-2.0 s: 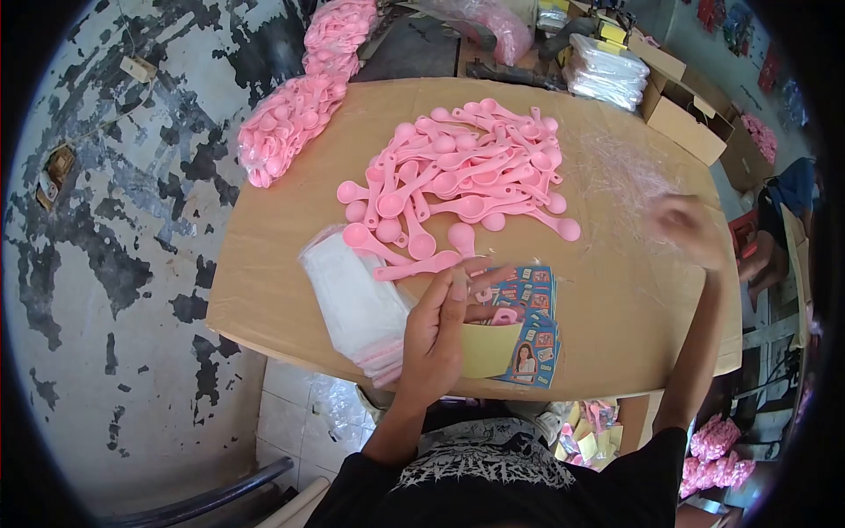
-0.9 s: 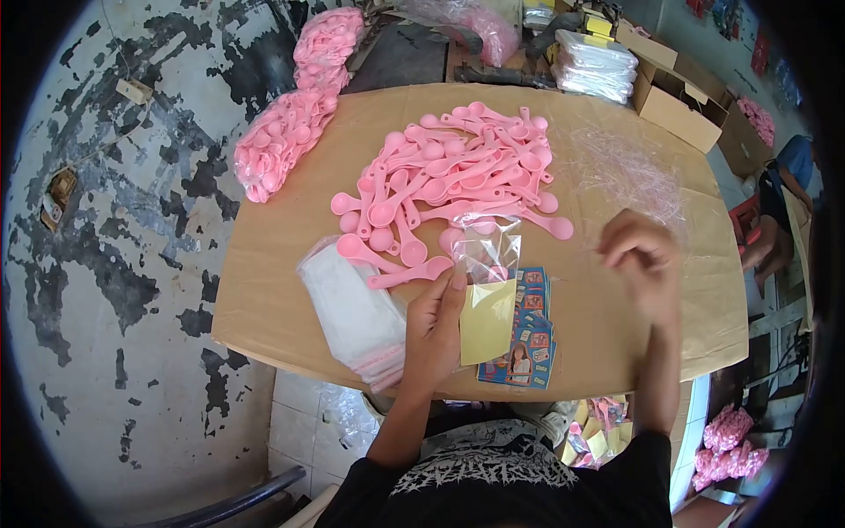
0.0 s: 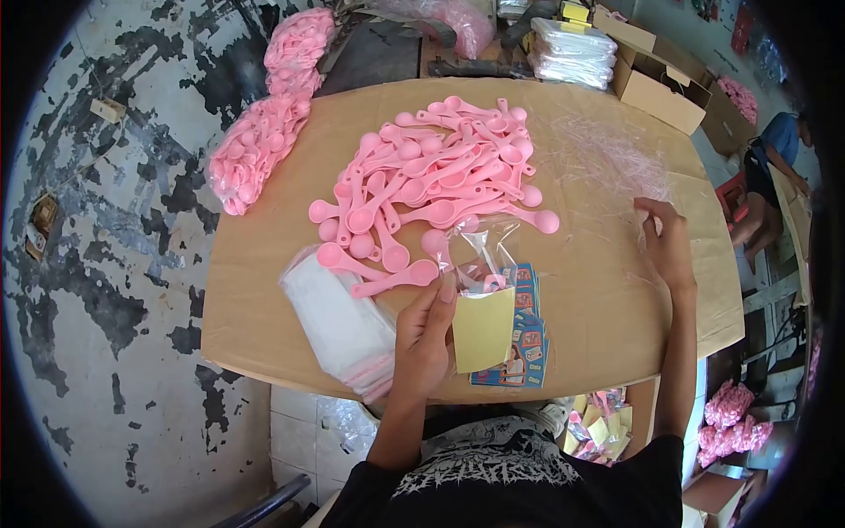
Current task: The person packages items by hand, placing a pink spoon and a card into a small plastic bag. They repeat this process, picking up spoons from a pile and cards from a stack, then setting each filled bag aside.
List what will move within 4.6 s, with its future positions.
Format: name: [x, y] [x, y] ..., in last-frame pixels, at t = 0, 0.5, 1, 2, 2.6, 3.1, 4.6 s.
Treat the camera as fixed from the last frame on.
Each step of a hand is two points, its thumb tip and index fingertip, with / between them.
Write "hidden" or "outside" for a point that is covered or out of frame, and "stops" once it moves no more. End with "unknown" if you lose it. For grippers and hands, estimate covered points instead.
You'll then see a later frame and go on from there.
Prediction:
clear bag packed with yellow-backed card and pink spoon: [485, 305] [503, 306] [523, 320] [531, 326] [637, 338] hidden hidden
left hand: [441, 285]/[465, 261] [470, 286]/[490, 268] [497, 292]/[512, 276] [518, 324]/[502, 314] [497, 337]/[488, 299] [499, 362]/[509, 343] [455, 418]/[455, 402]
right hand: [651, 219]/[642, 203] [519, 300]/[511, 268] [544, 288]/[529, 276] [634, 281]/[625, 275] [648, 344]/[646, 317] [609, 430]/[611, 426] [560, 369]/[562, 353]

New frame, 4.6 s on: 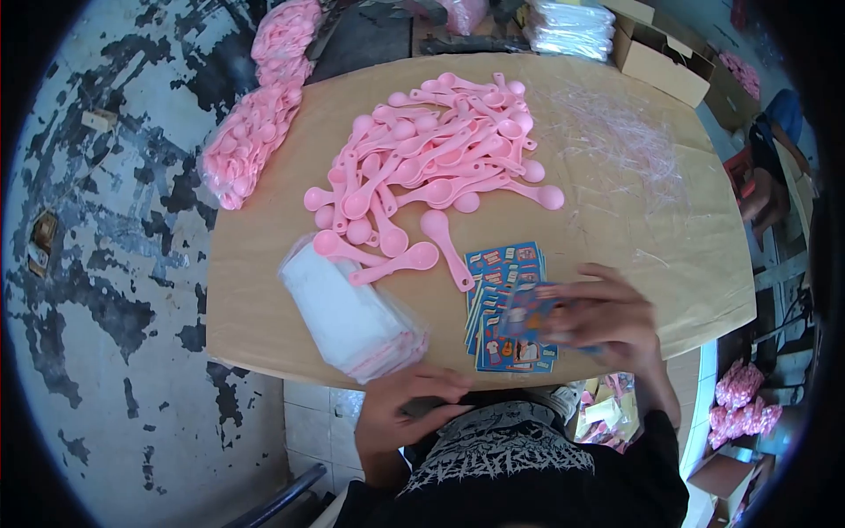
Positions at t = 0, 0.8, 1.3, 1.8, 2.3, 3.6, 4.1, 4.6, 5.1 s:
clear plastic bag: hidden hidden hidden hidden hidden [394, 301] [402, 281] [397, 284] [427, 274]
blue picture card with yellow back: [544, 314] [498, 310] [495, 300] [509, 308] hidden [492, 287] [490, 240] [471, 253] [455, 273]
left hand: [460, 409]/[458, 392] [521, 354]/[515, 314] [522, 346]/[516, 297] [519, 347]/[521, 301] [375, 375]/[356, 352] [390, 305]/[403, 261] [408, 277]/[407, 252] [406, 274]/[404, 257] [455, 280]/[444, 247]
right hand: [568, 355]/[570, 339] [596, 306]/[593, 293] [572, 328]/[581, 300] [610, 239]/[606, 221] [380, 329]/[395, 303] [485, 300]/[479, 267] [503, 247]/[489, 239] [487, 265]/[478, 258] [472, 282]/[474, 283]

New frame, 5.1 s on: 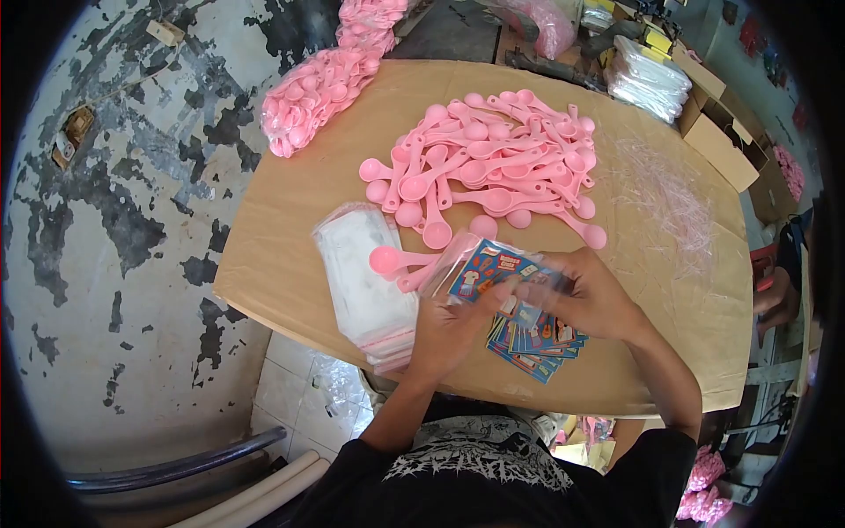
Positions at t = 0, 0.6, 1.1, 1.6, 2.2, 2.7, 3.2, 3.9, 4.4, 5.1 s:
clear plastic bag: [478, 275] [423, 321] [308, 340] [299, 334] [403, 279] [502, 248] [515, 233] [494, 227] [505, 247] [497, 225]
blue picture card with yellow back: [504, 281] [428, 321] [311, 338] [299, 333] [393, 284] [495, 252] [491, 252] [487, 253] [497, 268] [493, 244]
pink plastic spoon: [403, 260] [403, 260] [403, 260] [410, 223] [484, 261] [503, 245] [505, 237] [508, 215] [527, 232] [510, 207]
left hand: [504, 288]/[499, 254] [441, 325]/[449, 284] [370, 326]/[341, 294] [340, 319]/[313, 279] [410, 274]/[403, 227] [478, 284]/[480, 234] [524, 268]/[522, 204] [492, 171]/[511, 172] [503, 190]/[516, 184] [480, 165]/[506, 159]
right hand: [519, 294]/[518, 295] [475, 328]/[460, 307] [424, 308]/[423, 303] [425, 238]/[430, 226] [486, 285]/[480, 258] [593, 204]/[604, 198] [533, 189]/[526, 188] [542, 165]/[539, 154] [531, 185]/[531, 169] [635, 113]/[637, 117]

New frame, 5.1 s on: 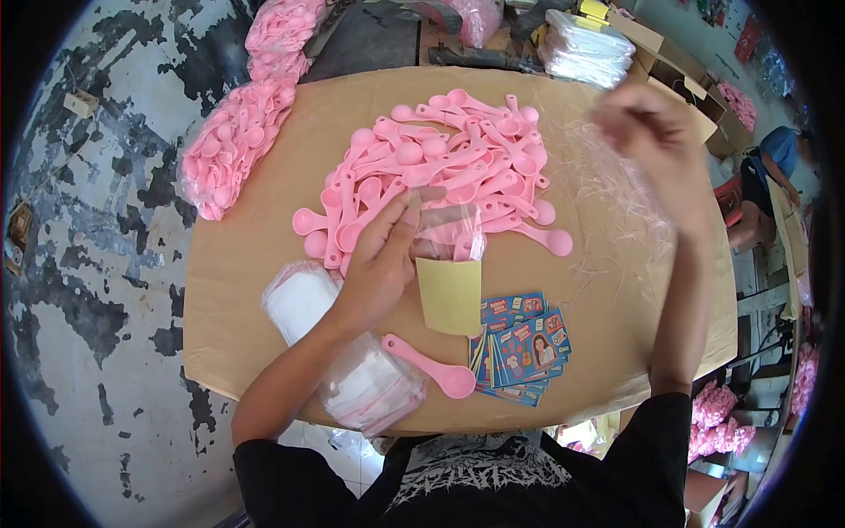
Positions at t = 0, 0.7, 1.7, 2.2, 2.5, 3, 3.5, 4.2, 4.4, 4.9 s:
clear plastic bag: [450, 273] [439, 261] [443, 258] [444, 267] [443, 267] [614, 396] hidden hidden hidden hidden
blue picture card with yellow back: [450, 296] [441, 282] [442, 271] [440, 277] [440, 279] [617, 402] hidden hidden hidden hidden
pink plastic spoon: [462, 251] [438, 232] [455, 226] [456, 234] [462, 236] hidden hidden hidden hidden hidden
clear plastic bag: hidden hidden hidden hidden hidden hidden [353, 373] [385, 370] [394, 310] [391, 296]
left hand: [418, 209]/[448, 192] [410, 203]/[447, 194] [428, 219]/[446, 202] [418, 236]/[438, 231] [432, 254]/[423, 242] [362, 202]/[366, 172] [334, 374]/[335, 362] [401, 404]/[387, 355] [405, 324]/[412, 308] [382, 290]/[405, 276]
right hand: [601, 121]/[603, 123] [445, 231]/[446, 221] [470, 223]/[455, 212] [505, 237]/[475, 237] [512, 219]/[476, 214] [633, 380]/[610, 364] [375, 354]/[389, 338] [426, 327]/[409, 320] [450, 329]/[434, 320] [538, 323]/[534, 309]

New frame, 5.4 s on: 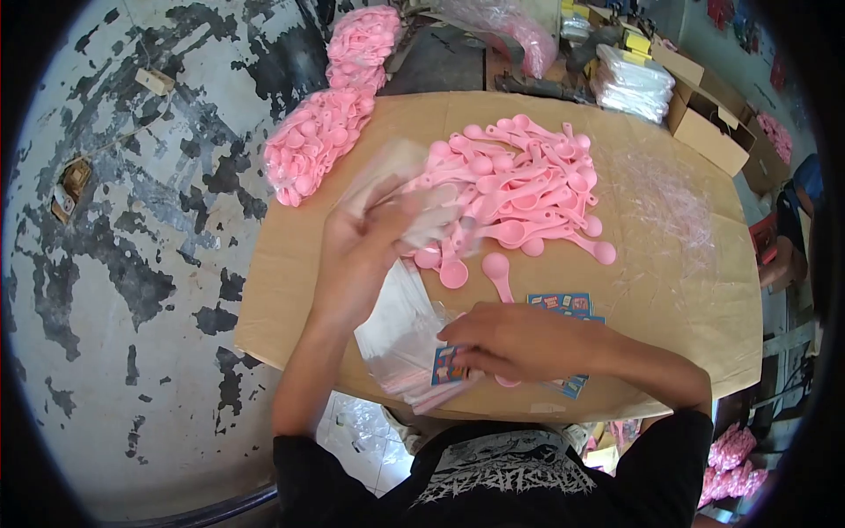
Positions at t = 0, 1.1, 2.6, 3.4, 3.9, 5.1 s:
pink plastic spoon: [500, 281] [500, 281] [489, 263] [501, 189] [620, 189] [498, 248]
clear plastic bag: [409, 205] [448, 181] [429, 180] [457, 191] [608, 192] [503, 266]
blue picture card with yellow back: [453, 364] [512, 220] [410, 179] [437, 193] [581, 201] [505, 290]
left hand: [410, 196]/[419, 172] [474, 186]/[480, 178] [445, 179]/[431, 142] [467, 194]/[455, 158] [468, 178]/[455, 141] [486, 203]/[501, 193]
right hand: [465, 356]/[458, 346] [517, 212]/[511, 216] [519, 290]/[506, 264] [560, 183]/[545, 172] [660, 162]/[659, 146] [511, 201]/[506, 182]

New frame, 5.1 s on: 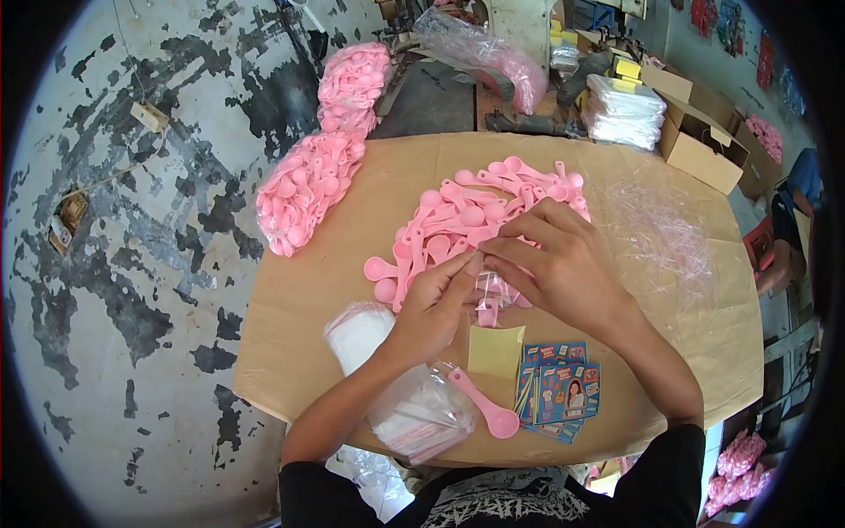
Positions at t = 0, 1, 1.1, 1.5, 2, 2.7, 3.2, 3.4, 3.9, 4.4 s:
pink plastic spoon: [488, 313] [493, 289] [502, 290] [498, 279] [503, 281] [501, 280] [535, 257] hidden hidden hidden
clear plastic bag: [494, 330] [496, 306] [502, 307] [501, 300] [506, 306] [506, 308] [539, 297] [655, 420] hidden hidden
blue picture card with yellow back: [495, 354] [496, 328] [501, 328] [502, 317] [505, 319] [504, 317] [535, 308] [656, 428] hidden hidden
clear plastic bag: hidden hidden hidden hidden hidden hidden hidden [429, 395] [516, 348] [480, 290]
left hand: [475, 267]/[491, 252] [480, 262]/[496, 241] [486, 270]/[499, 253] [483, 264]/[498, 251] [489, 271]/[504, 259] [477, 284]/[490, 285] [484, 309]/[478, 279] [433, 392]/[416, 369] [484, 358]/[468, 346] [484, 261]/[519, 258]
right hand: [501, 265]/[495, 248] [647, 220]/[638, 215] [646, 201]/[638, 190] [518, 282]/[509, 267] [522, 276]/[507, 258] [551, 279]/[532, 282] [557, 282]/[544, 251] [668, 414]/[652, 391] [519, 372]/[511, 346] [533, 322]/[524, 307]

